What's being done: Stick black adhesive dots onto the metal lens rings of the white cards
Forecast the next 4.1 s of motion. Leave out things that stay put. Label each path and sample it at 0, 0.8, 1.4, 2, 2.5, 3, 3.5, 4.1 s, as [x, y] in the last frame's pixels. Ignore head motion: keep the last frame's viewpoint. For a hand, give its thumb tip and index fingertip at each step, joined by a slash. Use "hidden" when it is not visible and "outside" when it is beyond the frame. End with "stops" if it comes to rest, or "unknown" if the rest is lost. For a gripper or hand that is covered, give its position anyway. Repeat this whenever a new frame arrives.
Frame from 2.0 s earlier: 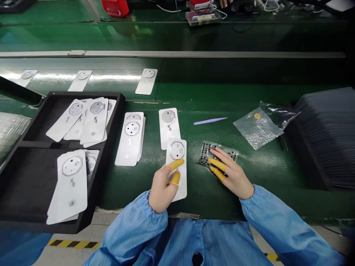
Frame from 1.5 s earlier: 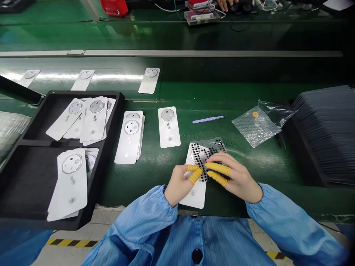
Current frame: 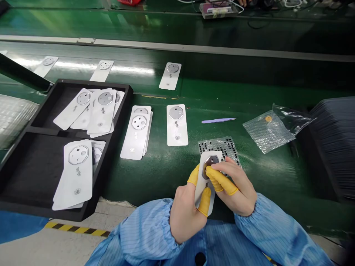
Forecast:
white card with metal lens ring: [207, 183] [131, 136] [141, 140] stops
white card with metal lens ring: [170, 75] [170, 75] [170, 75] [170, 75] [200, 66] [205, 57] [236, 176] [225, 175]
clear sheet of black adhesive dots: [220, 156] [219, 158] [218, 157] [224, 162] stops
left hand: [212, 195]/[207, 176] [137, 138]/[126, 123] [211, 170]/[195, 148] [208, 174]/[198, 154] [201, 90]/[196, 84] [205, 77]/[201, 75] [222, 192]/[218, 168] [214, 197]/[217, 175]
right hand: [217, 180]/[213, 167] [219, 172]/[219, 153] [223, 173]/[221, 161] [215, 176]/[210, 169] [215, 171]/[209, 165] [221, 170]/[216, 166] [227, 173]/[235, 163] [223, 184]/[224, 168]

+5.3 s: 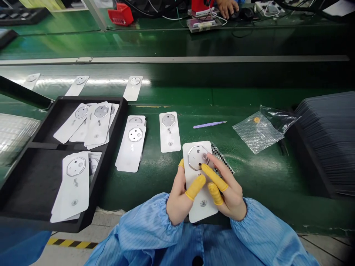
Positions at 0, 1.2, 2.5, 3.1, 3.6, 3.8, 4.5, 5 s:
white card with metal lens ring: [200, 181] [198, 186] [196, 193] [196, 193] [188, 180] [193, 183] [188, 192] [189, 194]
clear sheet of black adhesive dots: [217, 159] [217, 159] [208, 174] [205, 174] [203, 161] stops
left hand: [204, 177]/[196, 156] [203, 176]/[205, 171] [202, 175]/[204, 176] [199, 177]/[197, 185] [184, 181]/[161, 151] [199, 184]/[182, 155] [189, 189]/[191, 174] [193, 192]/[195, 176]
right hand: [210, 185]/[207, 167] [211, 180]/[215, 167] [211, 181]/[205, 174] [202, 172]/[199, 170] [209, 170]/[208, 165] [201, 178]/[198, 172] [199, 181]/[196, 173] [202, 196]/[194, 183]

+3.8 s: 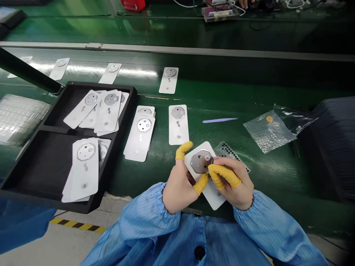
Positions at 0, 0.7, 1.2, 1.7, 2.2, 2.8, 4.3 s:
white card with metal lens ring: [207, 175] [203, 183] [206, 184] [206, 181] [202, 180] [212, 183] [142, 134]
clear sheet of black adhesive dots: [229, 160] [229, 160] [229, 160] [229, 160] [229, 160] [229, 160] [218, 157]
left hand: [210, 177]/[194, 148] [201, 181]/[203, 166] [205, 184]/[209, 169] [204, 182]/[207, 181] [203, 177]/[204, 171] [208, 171]/[213, 171] [204, 166]/[199, 164]
right hand: [213, 172]/[212, 165] [210, 174]/[210, 166] [214, 188]/[209, 175] [211, 187]/[205, 172] [206, 184]/[199, 164] [219, 171]/[233, 153] [224, 180]/[220, 171]

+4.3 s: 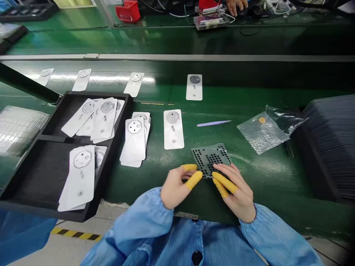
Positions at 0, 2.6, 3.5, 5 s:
white card with metal lens ring: [194, 87] [213, 185] [204, 177] [168, 171]
left hand: [198, 170]/[194, 168] [220, 203]/[215, 176] [213, 197]/[213, 175] [169, 160]/[164, 150]
right hand: [218, 183]/[214, 175] [220, 180]/[222, 173] [209, 192]/[206, 172] [218, 181]/[213, 170]

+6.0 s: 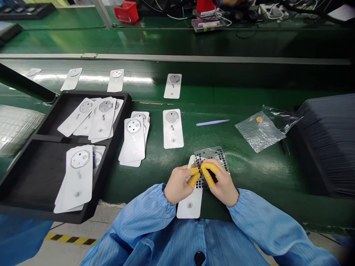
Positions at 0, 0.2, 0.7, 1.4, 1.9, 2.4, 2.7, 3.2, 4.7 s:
white card with metal lens ring: [191, 188] [191, 188] [197, 189] [197, 191] [202, 192] [196, 189] [197, 188] [196, 188] [178, 177]
purple tweezers: [212, 123] [212, 123] [212, 123] [212, 123] [212, 123] [212, 123] [212, 123] [212, 123] [187, 148]
left hand: [199, 176]/[202, 180] [198, 175]/[200, 172] [200, 186]/[199, 169] [198, 189]/[202, 196] [203, 187]/[205, 170] [198, 175]/[200, 180] [198, 172]/[200, 177] [197, 171]/[198, 179] [170, 181]/[171, 180]
right hand: [205, 171]/[201, 168] [208, 167]/[204, 165] [206, 177]/[206, 168] [211, 190]/[197, 174] [211, 189]/[205, 171] [209, 182]/[214, 165] [207, 178]/[209, 164] [206, 180]/[211, 162] [204, 155]/[189, 146]

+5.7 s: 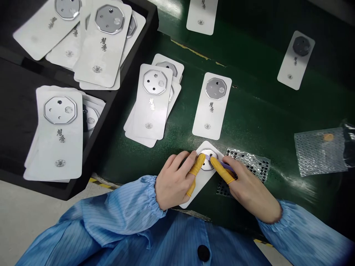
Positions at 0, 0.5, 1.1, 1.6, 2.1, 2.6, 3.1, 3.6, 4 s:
white card with metal lens ring: [199, 174] [196, 173] [198, 173] [166, 125] [150, 108] [150, 102] stops
white card with metal lens ring: [296, 60] [296, 60] [296, 60] [326, 70] [291, 101] [225, 160] [243, 212] stops
clear sheet of black adhesive dots: [243, 173] [243, 173] [243, 173] [243, 173] [243, 173] [243, 173] [257, 179] [256, 180] [247, 175]
purple tweezers: [223, 165] [234, 159] [277, 133] [290, 138] stops
left hand: [190, 179]/[192, 170] [204, 182]/[196, 162] [228, 198]/[214, 163] [182, 109]/[168, 118] [177, 97]/[149, 44] [227, 148]/[198, 98] [255, 205]/[240, 189] [255, 203]/[242, 193] [230, 194]/[226, 180]
right hand: [233, 176]/[215, 160] [245, 176]/[236, 159] [276, 139]/[267, 125] [306, 74]/[327, 75] unknown

